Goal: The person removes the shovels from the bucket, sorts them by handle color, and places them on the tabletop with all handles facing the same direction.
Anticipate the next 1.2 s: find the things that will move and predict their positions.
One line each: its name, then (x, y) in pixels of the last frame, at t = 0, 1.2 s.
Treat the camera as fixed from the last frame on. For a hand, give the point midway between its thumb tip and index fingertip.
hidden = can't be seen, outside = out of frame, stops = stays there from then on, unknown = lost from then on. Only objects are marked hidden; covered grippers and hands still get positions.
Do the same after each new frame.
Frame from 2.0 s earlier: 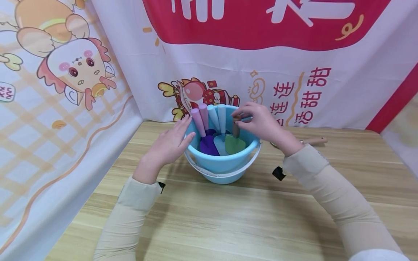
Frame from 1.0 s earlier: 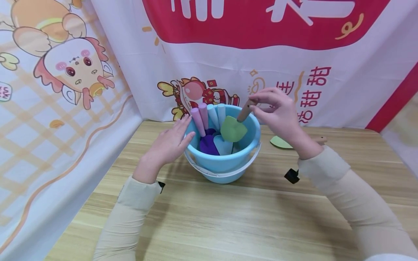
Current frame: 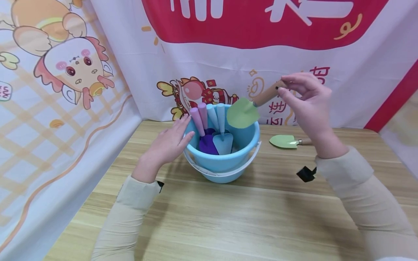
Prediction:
wide green shovel with wooden handle: (255, 102) (309, 91)
right hand: (277, 84) (347, 70)

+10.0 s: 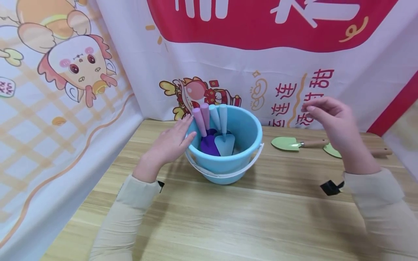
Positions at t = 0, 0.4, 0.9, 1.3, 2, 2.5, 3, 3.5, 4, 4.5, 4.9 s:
light blue pointed shovel: (224, 134) (224, 134) (224, 134) (224, 134) (224, 134) (224, 134) (226, 134) (228, 135) (230, 136) (229, 132) (231, 128)
right hand: (302, 105) (269, 112) (246, 112) (238, 111) (225, 111) (222, 111) (224, 111) (227, 113) (227, 117) (232, 111) (239, 106)

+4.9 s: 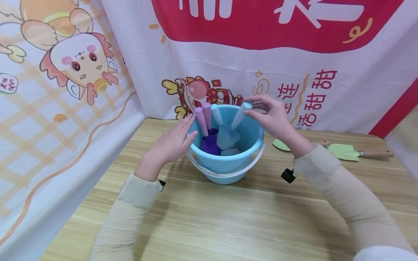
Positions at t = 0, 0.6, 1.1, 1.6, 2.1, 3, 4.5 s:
light blue pointed shovel: (233, 128) (239, 123) (248, 118) (262, 114) (288, 109) (318, 124) (304, 161)
right hand: (242, 106) (258, 102) (273, 99) (297, 93) (329, 91) (361, 119) (334, 159)

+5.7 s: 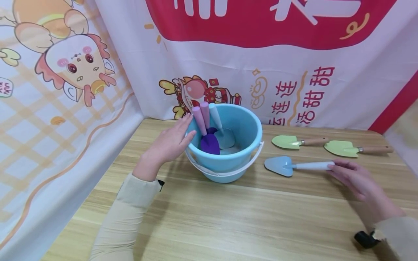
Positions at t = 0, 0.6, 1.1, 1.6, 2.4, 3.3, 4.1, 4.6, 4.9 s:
light blue pointed shovel: (299, 167) (306, 169) (286, 169) stops
right hand: (328, 164) (326, 169) (330, 166) (331, 148) (306, 117) (240, 111) (216, 114) (209, 113) (209, 114)

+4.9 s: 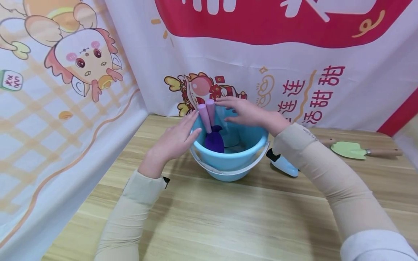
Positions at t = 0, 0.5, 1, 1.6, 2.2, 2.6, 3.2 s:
light blue square shovel: (226, 128) (231, 129) (232, 129) (237, 129) (242, 122) (248, 117) (264, 106)
right hand: (216, 112) (224, 111) (227, 112) (236, 109) (250, 102) (263, 94) (294, 83)

